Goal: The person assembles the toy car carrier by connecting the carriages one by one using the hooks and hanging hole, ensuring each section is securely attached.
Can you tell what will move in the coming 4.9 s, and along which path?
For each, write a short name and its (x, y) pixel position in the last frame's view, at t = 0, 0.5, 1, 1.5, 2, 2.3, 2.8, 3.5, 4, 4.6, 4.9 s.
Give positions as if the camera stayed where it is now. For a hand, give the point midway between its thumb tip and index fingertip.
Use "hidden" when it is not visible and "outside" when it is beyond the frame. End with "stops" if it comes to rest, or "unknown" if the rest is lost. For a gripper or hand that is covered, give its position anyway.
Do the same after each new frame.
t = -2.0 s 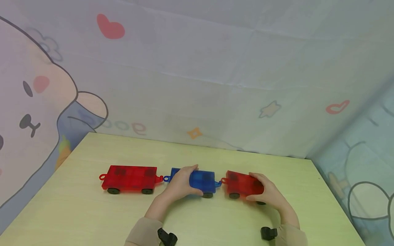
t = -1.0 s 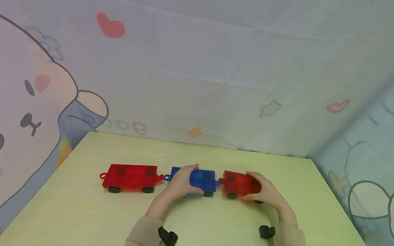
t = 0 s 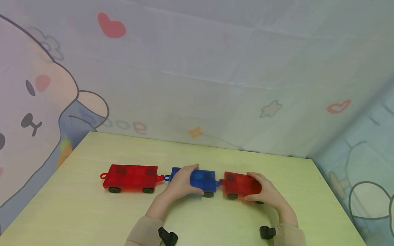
right hand: (240, 181) (240, 181) (240, 181) (240, 181) (241, 182) (242, 182) (242, 174) (204, 171) (191, 175) stops

